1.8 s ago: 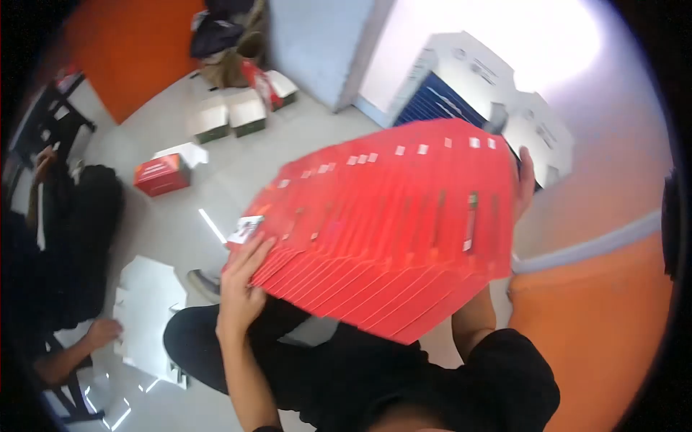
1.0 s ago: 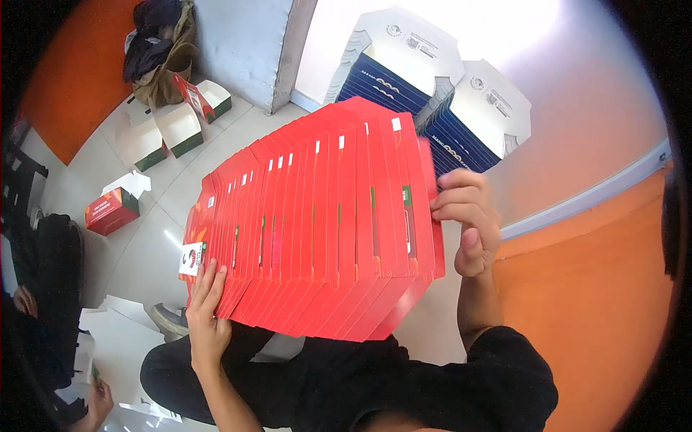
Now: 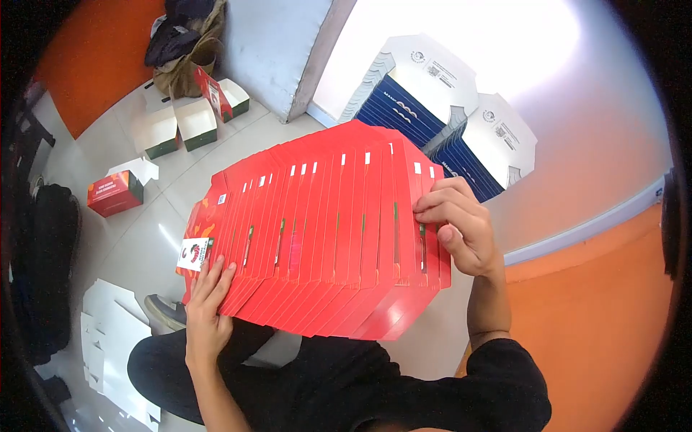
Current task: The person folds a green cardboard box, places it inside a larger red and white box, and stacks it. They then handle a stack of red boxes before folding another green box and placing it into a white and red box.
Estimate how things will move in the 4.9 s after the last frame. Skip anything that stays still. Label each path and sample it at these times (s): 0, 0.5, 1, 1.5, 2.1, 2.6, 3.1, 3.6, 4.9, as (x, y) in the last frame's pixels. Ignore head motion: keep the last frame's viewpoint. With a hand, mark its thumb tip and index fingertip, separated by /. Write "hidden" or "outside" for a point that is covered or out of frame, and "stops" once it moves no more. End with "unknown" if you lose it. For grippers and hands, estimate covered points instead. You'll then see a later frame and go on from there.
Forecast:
stack of nested red boxes: (322, 230) (312, 233) (305, 235) (303, 239) (296, 243) (290, 247) (284, 247) (282, 249) (271, 252)
right hand: (440, 225)/(419, 201) (423, 223)/(406, 205) (423, 219)/(392, 205) (409, 217)/(379, 207) (388, 216)/(369, 215) (378, 210)/(338, 206) (363, 214)/(339, 217) (350, 208)/(317, 212) (304, 220)/(286, 223)

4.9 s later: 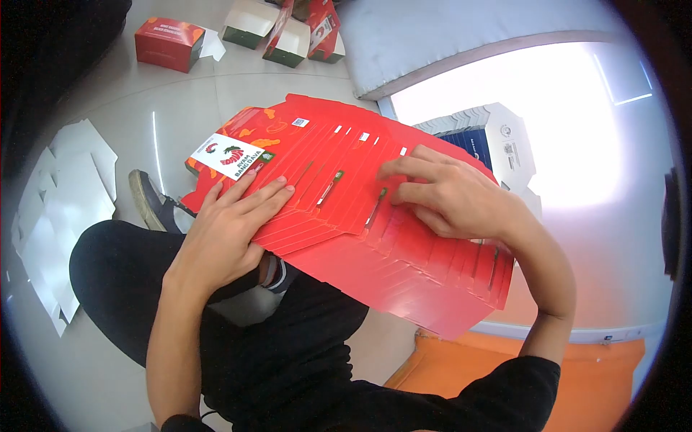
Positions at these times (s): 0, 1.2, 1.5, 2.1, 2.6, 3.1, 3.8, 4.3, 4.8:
stack of nested red boxes: (362, 211) (347, 210) (343, 211) (342, 212) (341, 214) (340, 215) (340, 215) (343, 212) (380, 211)
right hand: (419, 203)/(399, 195) (391, 197)/(367, 191) (378, 192)/(347, 182) (367, 191)/(347, 189) (355, 193)/(323, 185) (339, 186)/(309, 176) (327, 179)/(296, 170) (319, 172)/(281, 165) (325, 153)/(290, 137)

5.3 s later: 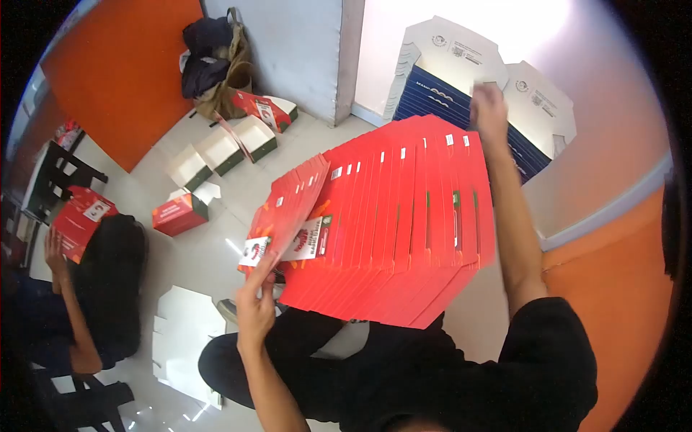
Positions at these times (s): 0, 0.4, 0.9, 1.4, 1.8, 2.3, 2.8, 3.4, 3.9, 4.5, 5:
stack of nested red boxes: (373, 221) (345, 206) (257, 176) (293, 149) (390, 130) (488, 213) (541, 251) (556, 221) (547, 231) stops
left hand: (269, 274)/(271, 256) (256, 242)/(261, 241) (231, 233)/(233, 226) (258, 184)/(257, 175) (351, 144)/(354, 135) (458, 180)/(452, 183) (502, 236)/(487, 217) (484, 300)/(479, 286) (456, 313)/(456, 306) (212, 310)/(210, 303) (173, 214)/(164, 197)
right hand: (474, 88)/(470, 87) (378, 156)/(364, 144) (356, 176)/(327, 146) (352, 192)/(339, 145) (421, 186)/(439, 146) (487, 254)/(527, 234) (561, 266)/(579, 255) (578, 222)/(595, 208) (429, 241)/(443, 216) (277, 184)/(268, 172) (269, 152)/(263, 130)

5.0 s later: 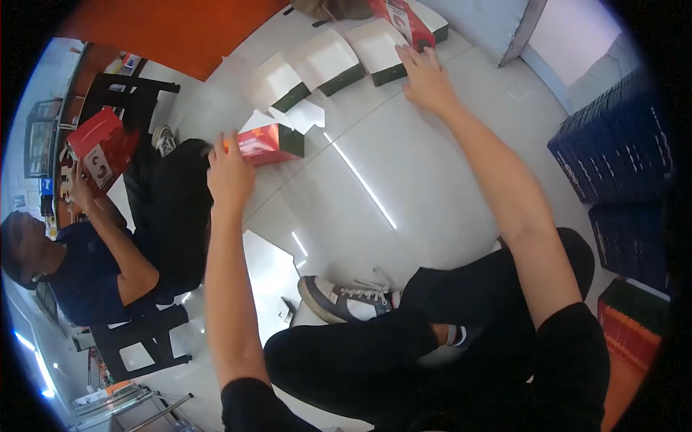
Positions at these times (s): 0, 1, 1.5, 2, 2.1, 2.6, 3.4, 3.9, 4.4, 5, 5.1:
red and green cardboard box with white inside: (268, 144) (362, 226) (372, 233) (363, 224) (362, 221) (334, 159) (359, 192) (347, 218) (333, 224) stops
red and green cardboard box with white inside: (384, 52) (434, 94) (437, 111) (415, 119) (414, 130) (412, 172) (392, 222) (383, 249) (388, 257) hidden hidden
left hand: (250, 156)/(236, 133) (402, 255)/(402, 234) (361, 222)/(352, 209) (313, 231)/(298, 229) (323, 237)/(312, 231) (308, 215)/(301, 206) (319, 224)/(314, 218) (319, 238)/(309, 245) (380, 216)/(370, 221) (395, 249)/(398, 239) (396, 248)/(399, 240)
right hand: (408, 80)/(402, 46) (449, 81)/(465, 84) (425, 120)/(433, 95) (432, 143)/(423, 137) (433, 160)/(426, 155) (430, 169)/(423, 147) (410, 179)/(396, 153) (397, 205)/(383, 189) (390, 216)/(381, 201) (400, 229)/(397, 223) (401, 231)/(400, 225)

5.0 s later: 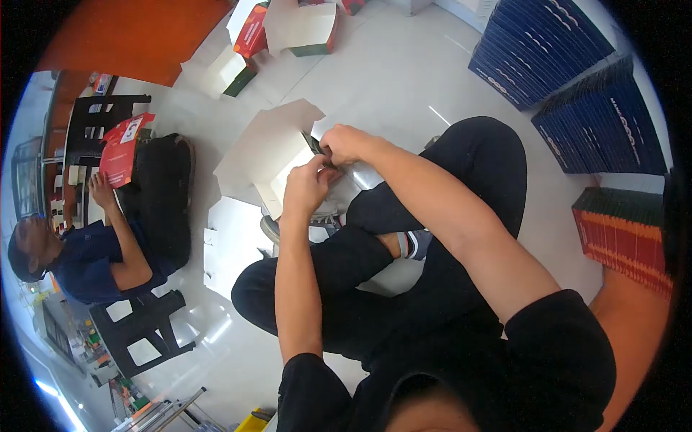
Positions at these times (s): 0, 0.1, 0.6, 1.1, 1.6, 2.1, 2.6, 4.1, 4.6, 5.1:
red and green cardboard box with white inside: (287, 171) (286, 171) (290, 175) (294, 172) (300, 160) (299, 160) (301, 161) (285, 137) (290, 141) (289, 151)
left hand: (328, 169)/(329, 161) (329, 168)/(330, 161) (340, 174)/(330, 154) (271, 189)/(260, 190) (277, 184)/(265, 178) (277, 179)/(262, 177) (278, 184)/(268, 181) (309, 186)/(231, 146) (305, 183)/(255, 149) (300, 193)/(263, 166)
right hand: (335, 157)/(332, 153) (337, 159)/(335, 154) (337, 154)/(334, 154) (323, 151)/(330, 148) (338, 142)/(338, 142) (322, 131)/(336, 136) (325, 133)/(337, 134) (297, 191)/(287, 190) (301, 110)/(308, 93) (308, 127)/(305, 108)

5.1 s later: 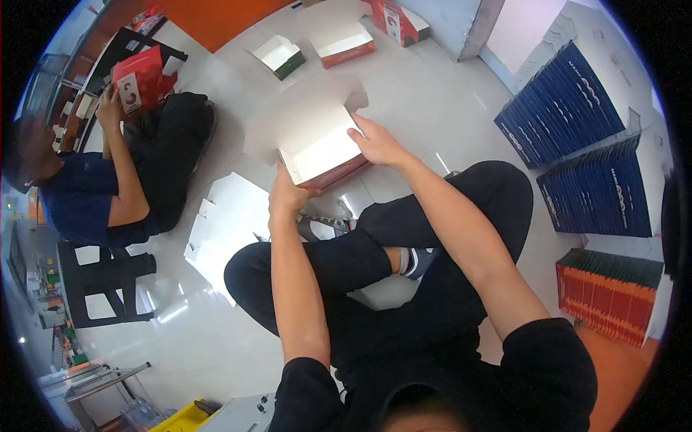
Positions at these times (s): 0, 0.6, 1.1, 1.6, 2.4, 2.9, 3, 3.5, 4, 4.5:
red and green cardboard box with white inside: (321, 146) (332, 137) (328, 141) (313, 154) (306, 158) (306, 160) (308, 160) (305, 161) (301, 151) (302, 151)
left hand: (318, 189)/(289, 153) (326, 171)/(305, 152) (319, 176)/(289, 150) (355, 171)/(353, 158) (350, 169)/(347, 162) (352, 171)/(350, 168) (350, 172)/(350, 167) (346, 172)/(348, 170) (334, 139)/(349, 128) (333, 143)/(334, 144)
right hand: (348, 129)/(349, 112) (365, 109)/(364, 99) (354, 121)/(354, 113) (359, 157)/(346, 143) (353, 157)/(350, 145) (353, 157)/(347, 142) (351, 158)/(347, 143) (350, 162)/(345, 143) (353, 164)/(342, 142) (350, 148)/(347, 140)

